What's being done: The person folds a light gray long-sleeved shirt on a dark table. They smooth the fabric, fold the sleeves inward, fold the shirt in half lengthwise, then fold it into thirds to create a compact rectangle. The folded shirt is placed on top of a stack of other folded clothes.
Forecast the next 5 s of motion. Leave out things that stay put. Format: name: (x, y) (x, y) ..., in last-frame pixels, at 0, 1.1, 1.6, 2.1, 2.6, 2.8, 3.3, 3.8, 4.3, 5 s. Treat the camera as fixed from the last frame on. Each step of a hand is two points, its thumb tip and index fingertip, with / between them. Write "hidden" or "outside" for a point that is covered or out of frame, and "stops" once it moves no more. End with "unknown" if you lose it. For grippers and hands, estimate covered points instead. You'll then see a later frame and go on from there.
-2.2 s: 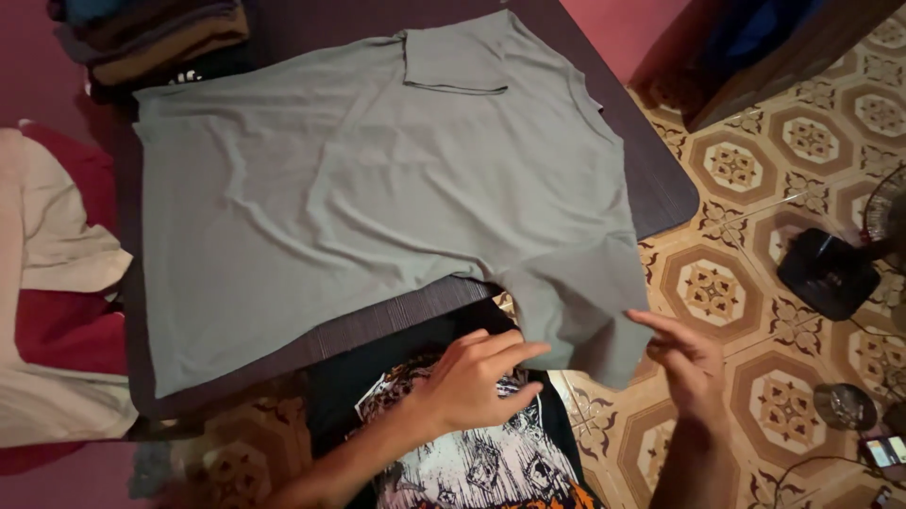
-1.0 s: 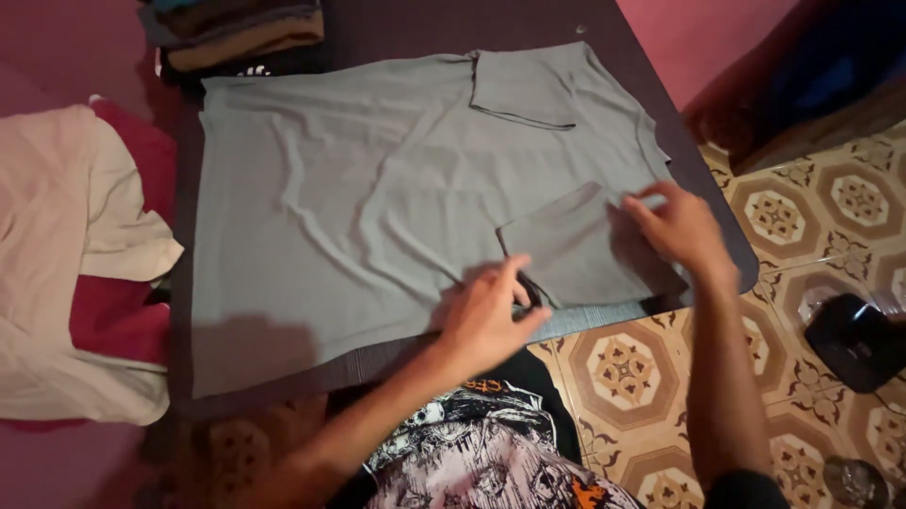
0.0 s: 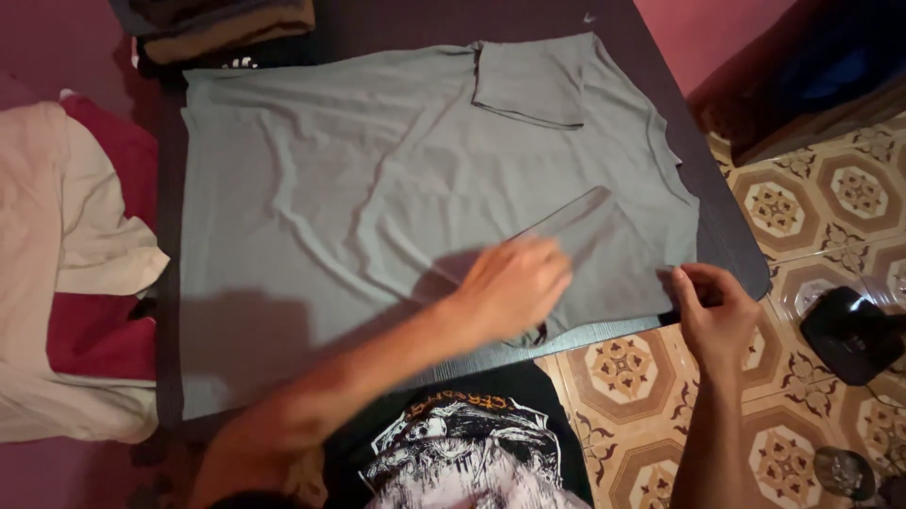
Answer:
light gray shirt: (432, 215) (431, 209) (421, 220) (437, 214) (440, 228) (443, 229) (437, 230) (434, 227) (433, 234) (442, 230)
left hand: (565, 270)/(561, 269) (587, 285)/(593, 225) (514, 349)/(489, 261) (310, 300)/(241, 251) (308, 334)/(231, 276) (316, 329)/(231, 273) (343, 331)/(263, 270) (298, 250)/(239, 192) (277, 258)/(202, 207) (306, 202)/(238, 152)
right hand: (678, 273)/(685, 270) (628, 271)/(645, 243) (572, 303)/(589, 248) (581, 256)/(600, 201) (592, 272)/(608, 215) (588, 267)/(609, 218) (519, 278)/(516, 214) (515, 226)/(520, 161) (525, 220)/(526, 163) (496, 179)/(502, 122)

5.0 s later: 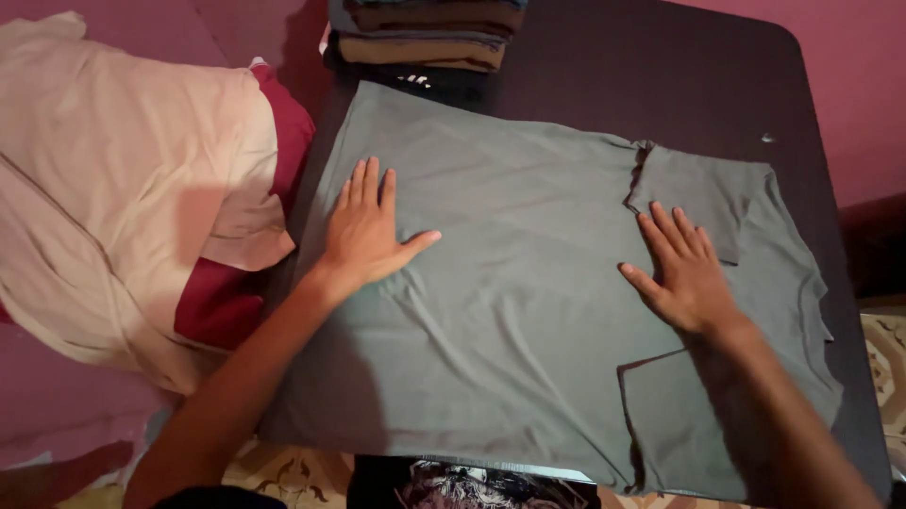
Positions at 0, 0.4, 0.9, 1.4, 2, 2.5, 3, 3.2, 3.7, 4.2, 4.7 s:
left hand: (435, 238)/(387, 174) (419, 144)/(389, 106) (420, 139)/(388, 98) (419, 149)/(383, 104) (432, 224)/(395, 171) (440, 273)/(409, 208) (429, 365)/(399, 289) (427, 372)/(399, 290) (428, 374)/(396, 292) (429, 209)/(401, 169) (411, 124)/(391, 108)
right hand: (622, 271)/(642, 217) (662, 190)/(685, 155) (664, 187)/(688, 153) (650, 204)/(677, 168) (621, 280)/(649, 232) (655, 313)/(674, 259) (654, 376)/(682, 319) (650, 376)/(679, 321) (650, 374)/(680, 321) (703, 267)/(707, 243) (701, 179)/(702, 174)

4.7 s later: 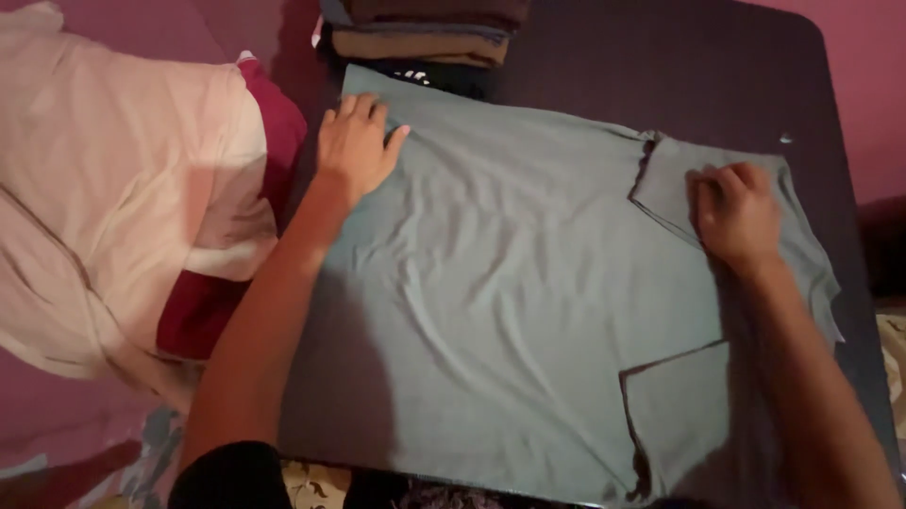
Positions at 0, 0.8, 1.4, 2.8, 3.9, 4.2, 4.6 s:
light gray shirt: (546, 300) (533, 295) (550, 289) (539, 365) (549, 263) (545, 262) (543, 258)
left hand: (402, 129)/(380, 112) (344, 88)/(342, 86) (337, 63)/(336, 61) (379, 239)/(383, 218) (440, 189)/(398, 116) (438, 168)/(394, 118) (431, 167)/(400, 115)
right hand: (704, 186)/(705, 180) (716, 166)/(714, 150) (755, 167)/(762, 160) (691, 306)/(701, 275) (677, 216)/(680, 192) (759, 184)/(762, 184) (782, 176)/(789, 182)

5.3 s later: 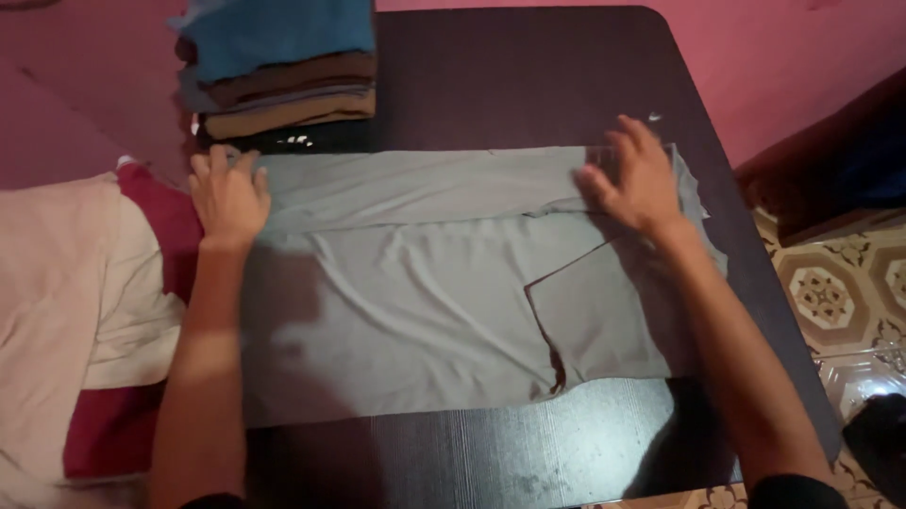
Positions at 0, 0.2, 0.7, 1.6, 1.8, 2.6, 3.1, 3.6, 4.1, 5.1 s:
left hand: (265, 175)/(256, 160) (252, 171)/(247, 167) (370, 225)/(359, 205) (279, 197)/(251, 187) (300, 198)/(249, 172) (272, 200)/(209, 178) (394, 208)/(369, 161) (290, 201)/(226, 169) (428, 229)/(410, 181) (361, 278)/(321, 227)
right hand: (587, 171)/(613, 139) (562, 202)/(579, 158) (518, 225)/(520, 181) (538, 176)/(540, 158) (544, 181)/(569, 148) (605, 173)/(631, 146) (543, 196)/(562, 157) (621, 174)/(646, 146) (501, 211)/(518, 171) (543, 265)/(545, 215)

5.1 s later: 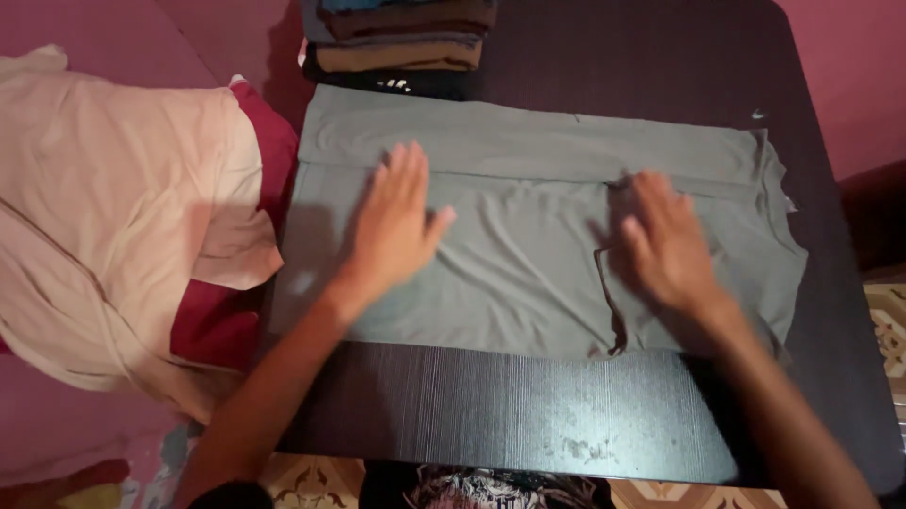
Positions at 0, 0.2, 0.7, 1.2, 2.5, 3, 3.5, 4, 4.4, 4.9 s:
light gray shirt: (535, 230) (535, 230) (535, 230) (535, 230) (545, 239) (551, 208) (544, 185) stops
left hand: (449, 209)/(419, 154) (459, 287)/(428, 223) (453, 298)/(413, 226) (405, 323)/(368, 259) (286, 332)/(288, 318) (281, 242)/(279, 231) (309, 153)/(310, 147) (334, 142)/(298, 131) (335, 146)/(287, 134) (493, 215)/(470, 156)
right hand: (628, 228)/(637, 180) (633, 281)/(642, 230) (648, 293)/(671, 239) (672, 349)/(688, 290) (758, 369)/(755, 364) (810, 312)/(804, 302) (780, 222)/(788, 218) (736, 219)/(741, 212) (746, 213)/(766, 216) (577, 243)/(592, 192)

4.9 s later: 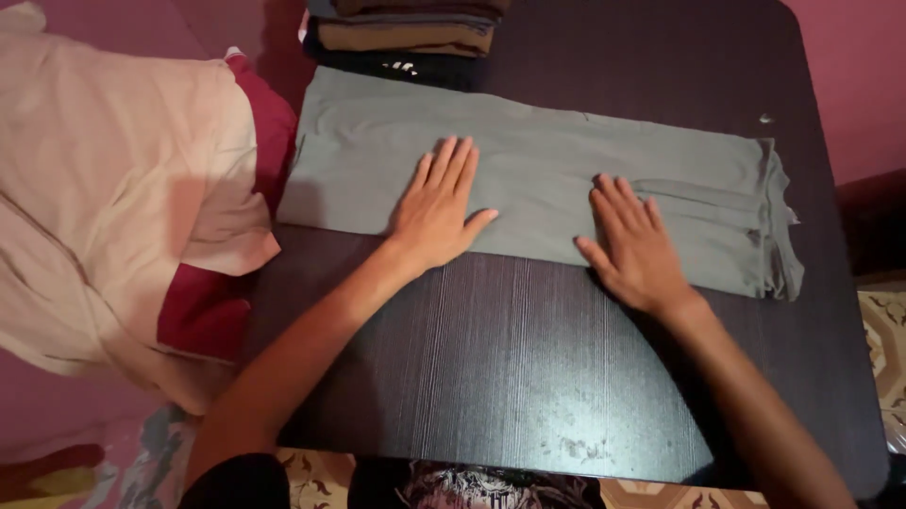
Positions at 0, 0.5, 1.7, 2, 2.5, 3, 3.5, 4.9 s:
light gray shirt: (538, 184) (544, 185) (541, 189) (543, 185) (539, 192) (543, 187) (547, 219) (569, 227)
left hand: (493, 211)/(471, 151) (395, 204)/(350, 151) (473, 183)/(448, 127) (401, 170)/(367, 119) (495, 198)/(512, 157) (514, 214)/(515, 164) (490, 249)/(519, 203) (564, 187)/(551, 139)
right hand: (577, 241)/(592, 191) (681, 247)/(715, 198) (613, 196)/(638, 158) (703, 189)/(741, 169) (589, 205)/(625, 167) (598, 193)/(620, 149) (569, 186)/(614, 152) (592, 162)/(612, 129)

